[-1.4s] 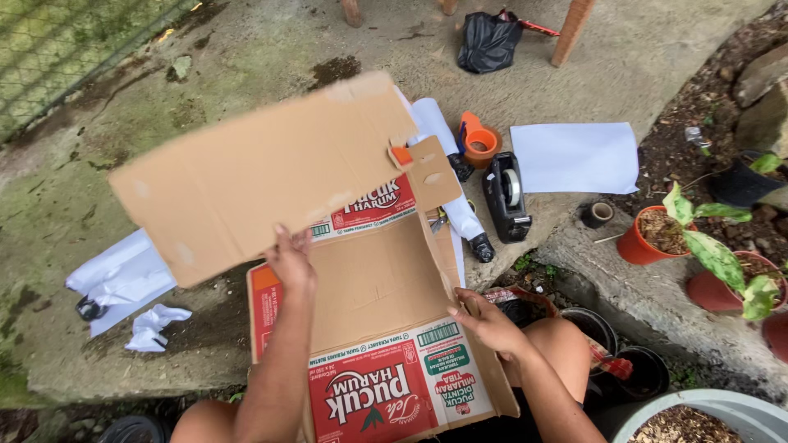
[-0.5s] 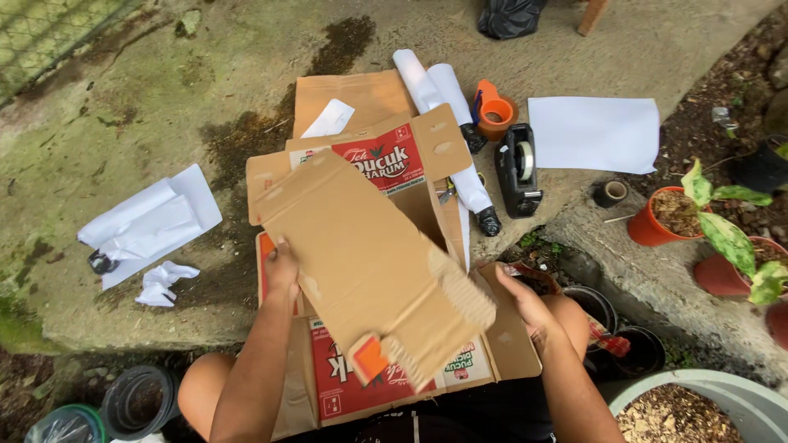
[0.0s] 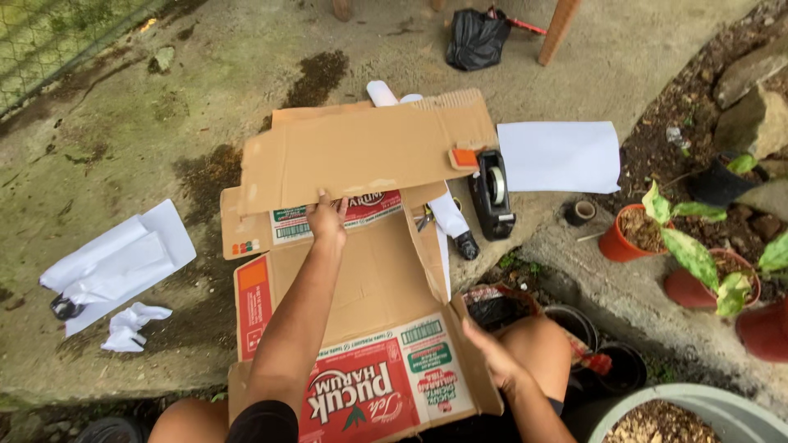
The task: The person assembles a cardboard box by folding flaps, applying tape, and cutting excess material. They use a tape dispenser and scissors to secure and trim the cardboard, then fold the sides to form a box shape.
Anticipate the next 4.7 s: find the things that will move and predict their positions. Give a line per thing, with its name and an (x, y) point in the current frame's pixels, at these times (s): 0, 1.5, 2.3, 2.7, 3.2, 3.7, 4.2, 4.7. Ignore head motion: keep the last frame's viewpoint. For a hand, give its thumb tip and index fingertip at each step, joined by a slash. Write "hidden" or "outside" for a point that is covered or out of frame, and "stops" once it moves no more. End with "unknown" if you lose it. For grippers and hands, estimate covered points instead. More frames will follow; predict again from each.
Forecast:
plain brown cardboard strip: (367, 151) (484, 131) stops
flattened printed Pucuk Harum cardboard box: (357, 281) (341, 282) (326, 276) (326, 272) (320, 259) (315, 242) (321, 241) (327, 234)
long plant wrapped in white paper: (440, 201) (410, 166) (414, 136) (356, 205) (372, 232) (358, 223) (367, 220) (378, 226)
left hand: (319, 191)/(317, 187) (250, 333)/(209, 337) (207, 318)/(215, 325) (221, 309)/(221, 321) (217, 301)/(213, 299) (223, 284)/(219, 280) (229, 285)/(226, 277) (355, 295)/(331, 272)
right hand: (468, 323)/(453, 313) (431, 229)/(455, 203) (443, 210)/(464, 181) (389, 312)/(409, 289) (394, 323)/(416, 302) (378, 310)/(399, 288) (392, 308)/(411, 284) (474, 288)/(513, 282)

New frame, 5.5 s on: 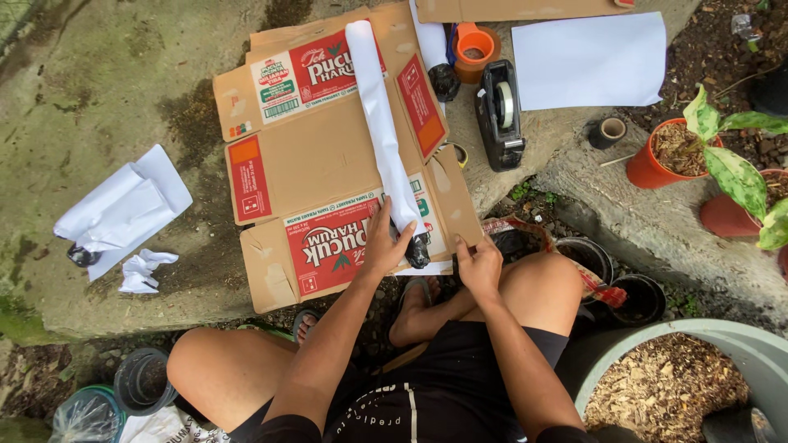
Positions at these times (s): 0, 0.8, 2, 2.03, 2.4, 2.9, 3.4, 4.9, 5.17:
long plant wrapped in white paper: (384, 141) (387, 148) (378, 157) (379, 157) (375, 157) (364, 145) (361, 156) (383, 167) (383, 163)
left hand: (413, 226)/(385, 199) (414, 227)/(381, 205) (406, 249)/(378, 219) (406, 249)/(378, 220) (411, 249)/(372, 221) (396, 247)/(366, 217) (396, 241)/(364, 217) (411, 238)/(373, 212) (413, 237)/(374, 214)
right hand: (460, 238)/(463, 234) (455, 255)/(454, 253) (457, 270)/(453, 272) (458, 269)/(453, 271) (457, 263)/(456, 254) (446, 262)/(449, 246) (441, 258)/(440, 250) (422, 261)/(426, 263) (423, 261)/(425, 262)

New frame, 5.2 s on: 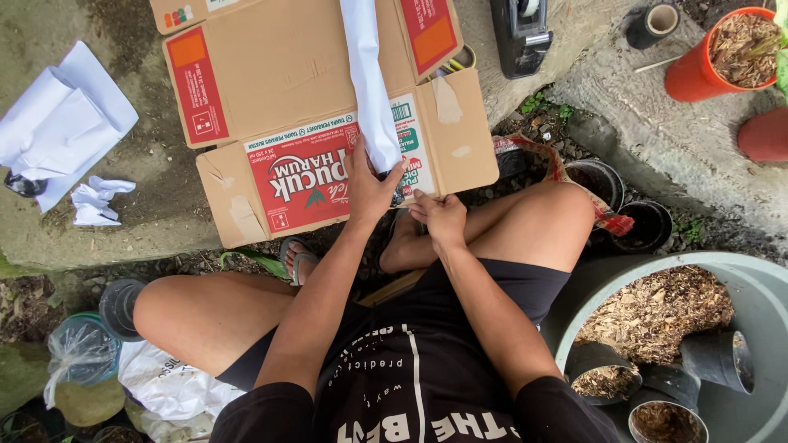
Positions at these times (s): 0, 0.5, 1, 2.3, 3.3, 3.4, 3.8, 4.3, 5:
flattened printed Pucuk Harum cardboard box: (310, 62) (299, 43) (294, 44) (300, 46) (301, 37) stops
long plant wrapped in white paper: (366, 68) (368, 45) (363, 29) (361, 24) (372, 8) stops
orange and blue dispenser with brown tape: outside outside outside outside outside outside outside outside (521, 207)
left hand: (406, 164)/(359, 136) (410, 160)/(363, 128) (412, 159)/(358, 126) (418, 153)/(367, 121) (396, 151)/(376, 118) (385, 162)/(369, 135) (389, 178)/(381, 159) (406, 162)/(396, 135) (485, 261)/(472, 134)
right hand: (418, 191)/(421, 191) (417, 217)/(421, 218) (396, 207)/(418, 166) (407, 201)/(428, 163) outside outside outside outside (517, 263)/(548, 204)

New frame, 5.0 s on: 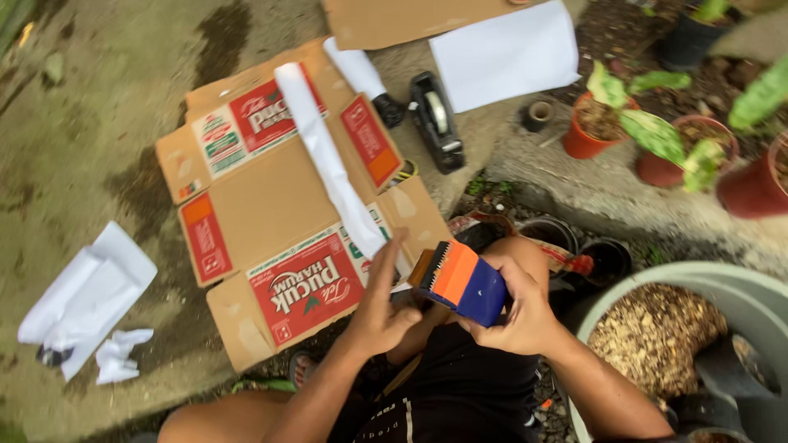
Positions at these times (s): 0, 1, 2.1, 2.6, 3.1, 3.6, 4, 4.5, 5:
orange and blue dispenser with brown tape: (458, 281) (616, 396) (677, 404) (670, 378) (682, 386) (676, 370) (657, 357) (628, 355) (634, 341)
strip of brown packing tape: hidden hidden hidden hidden hidden hidden (689, 386) (669, 406) (655, 357)
left hand: (421, 314)/(395, 234) (569, 367)/(586, 312) (689, 424)/(683, 408) (684, 397)/(692, 364) (673, 403)/(677, 395) (668, 387)/(657, 364) (658, 389)/(657, 382) (627, 403)/(636, 400) (595, 348)/(591, 337)
right hand: (463, 322)/(470, 272) (590, 410)/(666, 399) (656, 394)/(740, 432) (655, 383)/(717, 403) (660, 384)/(719, 409) (652, 374)/(715, 400) (624, 362)/(692, 379) (604, 361)/(668, 368) (583, 358)/(672, 356)

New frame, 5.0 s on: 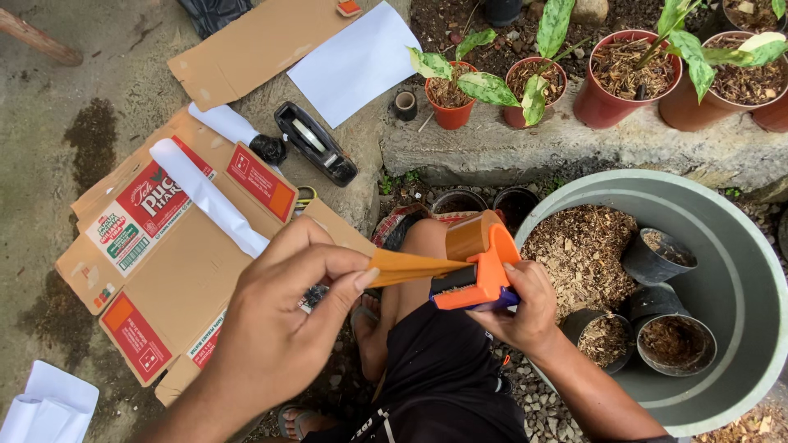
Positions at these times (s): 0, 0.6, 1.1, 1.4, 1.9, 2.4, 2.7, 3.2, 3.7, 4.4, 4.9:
orange and blue dispenser with brown tape: (477, 265) (484, 275) (485, 253) (479, 240) (441, 191) (415, 188) (353, 211) (401, 175) (359, 117) (360, 127) (360, 127)
strip of brown packing tape: (416, 266) (365, 237) (330, 215) (332, 205) (382, 195) (131, 133) (112, 139) (64, 217) (178, 203) (185, 127) (241, 221)
left hand: (366, 277)/(364, 270) (272, 203)/(271, 187) (214, 187)/(205, 171) (215, 179)/(207, 167) (317, 235)/(329, 214) (40, 226)/(41, 198) (51, 259)/(50, 229) (16, 238)/(15, 213) (39, 174)/(34, 145) (74, 125)/(67, 100) (112, 241)/(92, 241)
right hand: (462, 297)/(506, 265) (477, 306)/(516, 272) (480, 288)/(505, 247) (475, 269)/(499, 232) (438, 224)/(470, 196) (402, 221)/(436, 180) (347, 241)/(353, 201) (389, 192)/(395, 163) (346, 137)/(354, 117) (366, 170)/(343, 150) (361, 216)/(365, 214)

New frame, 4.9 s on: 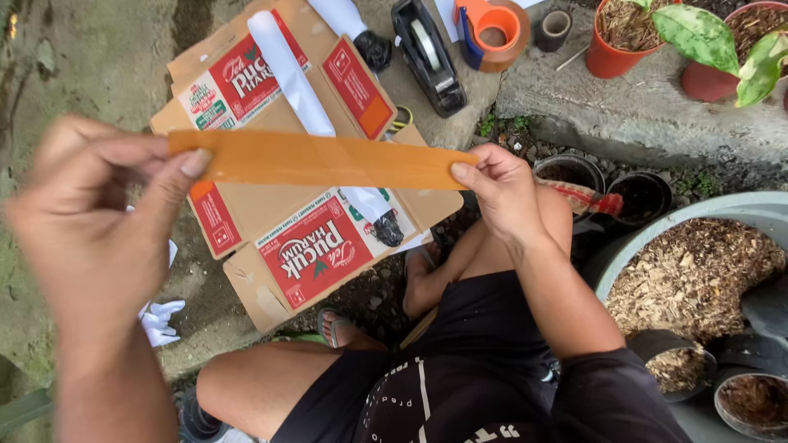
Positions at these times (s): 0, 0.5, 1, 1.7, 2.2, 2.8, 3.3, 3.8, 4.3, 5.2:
strip of brown packing tape: (326, 161) (378, 209) (378, 218) (379, 223) (380, 237) (376, 229) (373, 224) (373, 222) (376, 219) (379, 219)
left hand: (187, 174)/(165, 171) (328, 246)/(322, 247) (344, 246)/(333, 254) (359, 243)/(345, 250) (364, 253)/(360, 251) (366, 238)/(358, 244) (361, 238)/(340, 247) (361, 237)/(339, 246) (358, 236)/(335, 244) (349, 240)/(344, 241)
right hand: (458, 169)/(463, 167) (416, 186)/(441, 176) (408, 194)/(435, 180) (399, 211)/(432, 178) (397, 223)/(420, 199) (401, 204)/(417, 184) (386, 216)/(420, 182) (397, 228)/(383, 207) (398, 216)/(402, 188) (352, 261)/(353, 226)

